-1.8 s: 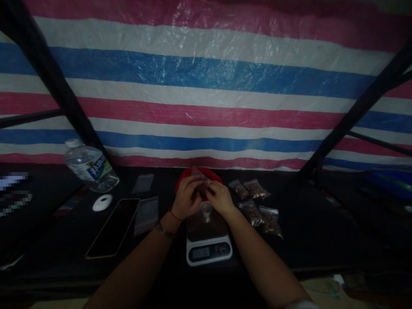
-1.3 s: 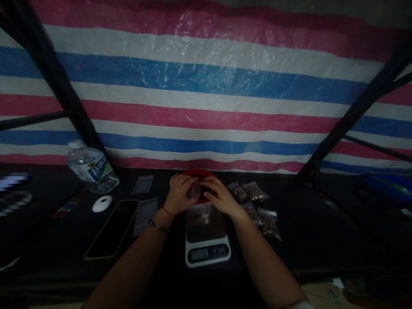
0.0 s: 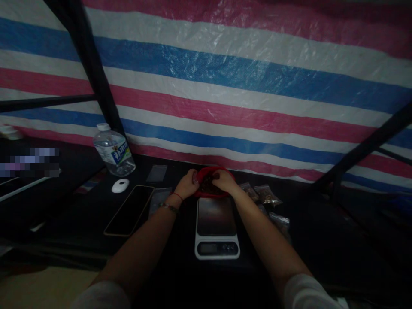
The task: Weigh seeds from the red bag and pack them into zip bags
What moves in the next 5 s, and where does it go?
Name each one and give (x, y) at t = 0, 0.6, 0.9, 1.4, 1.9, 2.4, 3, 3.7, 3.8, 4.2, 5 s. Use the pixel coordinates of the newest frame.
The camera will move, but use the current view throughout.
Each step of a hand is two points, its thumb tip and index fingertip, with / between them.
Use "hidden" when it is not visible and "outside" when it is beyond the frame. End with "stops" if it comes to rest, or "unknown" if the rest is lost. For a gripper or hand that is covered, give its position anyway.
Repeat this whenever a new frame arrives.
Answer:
left hand: (197, 183)/(198, 173) (197, 183)/(198, 178) (201, 190)/(198, 183) (202, 189)/(199, 181) (201, 185)/(198, 179) (203, 185)/(200, 178) (200, 178)/(198, 175) (198, 177)/(194, 176) (200, 181)/(196, 177) (203, 185)/(199, 180) (196, 175)/(192, 174)
right hand: (214, 182)/(211, 180) (213, 188)/(205, 185) (216, 192)/(213, 189) (210, 192)/(208, 187) (207, 191)/(204, 187) (207, 190)/(205, 182) (208, 188)/(205, 181) (215, 188)/(211, 179) (214, 188)/(208, 183) (208, 187)/(205, 186) (212, 188)/(212, 180)

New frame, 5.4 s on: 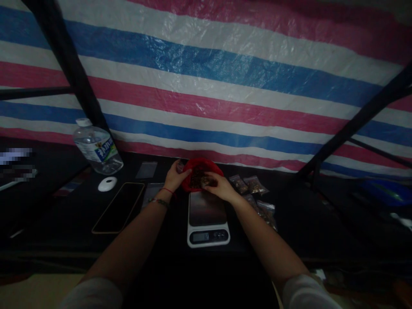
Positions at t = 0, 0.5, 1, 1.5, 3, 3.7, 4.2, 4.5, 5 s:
small clear plastic cup: (205, 182) (208, 199) stops
small clear zip bag: (180, 167) (178, 167) (193, 174) (196, 171) (188, 171) (178, 165) (180, 166) (183, 167) (184, 168)
left hand: (190, 171)/(181, 161) (188, 168)/(182, 164) (198, 177)/(196, 164) (193, 175)/(193, 162) (192, 176)/(190, 170) (183, 168)/(177, 158) (189, 169)/(179, 161) (191, 170)/(183, 161) (192, 171)/(185, 162)
right hand: (206, 189)/(204, 175) (210, 197)/(207, 181) (196, 174)/(193, 176) (201, 172)/(196, 172) (206, 182)/(201, 181) (204, 185)/(201, 186) (206, 180)/(202, 180) (212, 184)/(208, 183) (209, 197)/(204, 199)

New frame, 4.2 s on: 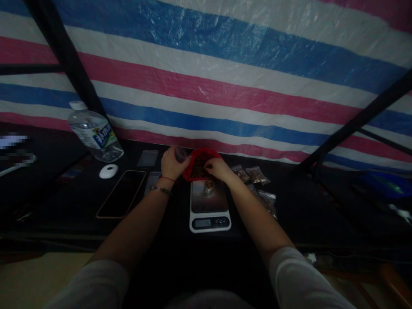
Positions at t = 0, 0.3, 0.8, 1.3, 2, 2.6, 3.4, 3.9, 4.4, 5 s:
left hand: (190, 157)/(180, 149) (192, 159)/(184, 149) (193, 159)/(187, 150) (193, 160)/(186, 151) (193, 160)/(187, 149) (193, 161)/(189, 149) (193, 161)/(189, 149) (193, 161)/(188, 149) (192, 160)/(188, 149) (192, 160)/(189, 155)
right hand: (207, 169)/(204, 169) (214, 173)/(210, 172) (211, 185)/(206, 187) (213, 182)/(207, 182) (217, 170)/(213, 170) (211, 187)/(207, 176) (210, 180)/(209, 180) (210, 163)/(206, 158) (211, 188)/(206, 178) (224, 163)/(224, 155)

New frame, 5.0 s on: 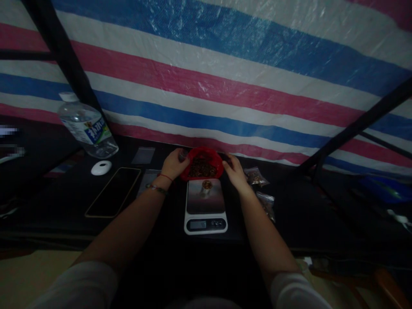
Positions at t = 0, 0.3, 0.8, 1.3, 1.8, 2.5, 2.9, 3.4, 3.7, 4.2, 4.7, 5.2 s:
small clear plastic cup: (206, 188) (206, 188) (206, 188) (206, 188) (206, 188) (206, 188) (206, 188) (206, 188) (206, 188) (206, 188) (216, 175) (218, 174)
small clear zip bag: (183, 155) (186, 159) (181, 155) (175, 150) (186, 157) (187, 160) (184, 158) (182, 154) (184, 154) (184, 155) (184, 154) (180, 153)
left hand: (190, 159)/(186, 154) (194, 164)/(193, 160) (188, 156)/(186, 154) (183, 154)/(176, 146) (194, 163)/(190, 150) (191, 165)/(191, 161) (190, 161)/(188, 158) (192, 160)/(183, 148) (192, 160)/(185, 149) (191, 160)/(185, 151) (190, 159)/(186, 152) (188, 156)/(183, 151)
right hand: (223, 162)/(222, 155) (221, 161)/(220, 155) (227, 161)/(228, 158) (225, 165)/(219, 163) (220, 166)/(224, 156) (226, 172)/(222, 165) (228, 163)/(226, 161) (201, 172)/(197, 169) (203, 172)/(198, 172) (207, 183)/(201, 171) (216, 181)/(215, 167) (216, 180)/(217, 168)

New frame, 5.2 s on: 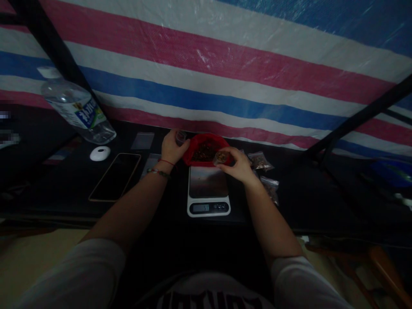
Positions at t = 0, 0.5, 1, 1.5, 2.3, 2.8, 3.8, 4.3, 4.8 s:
small clear plastic cup: (220, 158) (219, 159) (220, 158) (220, 158) (222, 157) (222, 156) (222, 153) (216, 144) (238, 156)
small clear zip bag: (180, 137) (176, 134) (176, 134) (176, 134) (189, 146) (182, 140) stops
left hand: (188, 141)/(183, 135) (184, 136)/(176, 131) (184, 137)/(177, 131) (184, 137)/(178, 132) (192, 151)/(189, 144) (188, 145)/(182, 139) (189, 142)/(182, 134) stops
right hand: (219, 165)/(219, 153) (217, 166)/(218, 154) (218, 165)/(219, 152) (218, 165)/(219, 153) (219, 164)/(220, 151) (219, 163)/(220, 151) (217, 157)/(218, 145) (214, 148)/(210, 140) (243, 157)/(234, 153)

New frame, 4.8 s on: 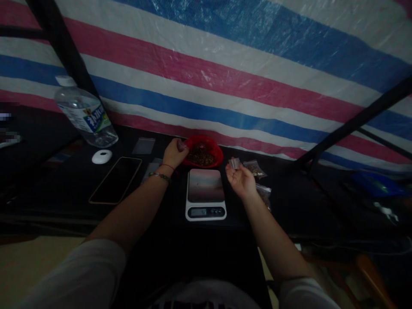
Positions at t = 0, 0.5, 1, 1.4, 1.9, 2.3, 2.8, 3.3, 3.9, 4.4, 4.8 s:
small clear plastic cup: (234, 164) (220, 163) (208, 180) stops
left hand: (187, 149)/(182, 141) (186, 149)/(182, 143) (184, 149)/(181, 143) (185, 149)/(181, 143) (184, 148)/(180, 142) (184, 147)/(180, 143) (184, 148)/(180, 142) (184, 147)/(180, 142) (185, 147)/(182, 143) (185, 149)/(184, 145) (185, 152)/(188, 149)
right hand: (239, 165)/(231, 161) (219, 169)/(220, 155) (212, 186)/(209, 166) (228, 169)/(225, 167) (223, 221)/(219, 212) (222, 222)/(220, 212) (223, 221)/(220, 212) (222, 221)/(220, 212) (232, 177)/(234, 166) (214, 153)/(211, 152) (220, 162)/(218, 161)

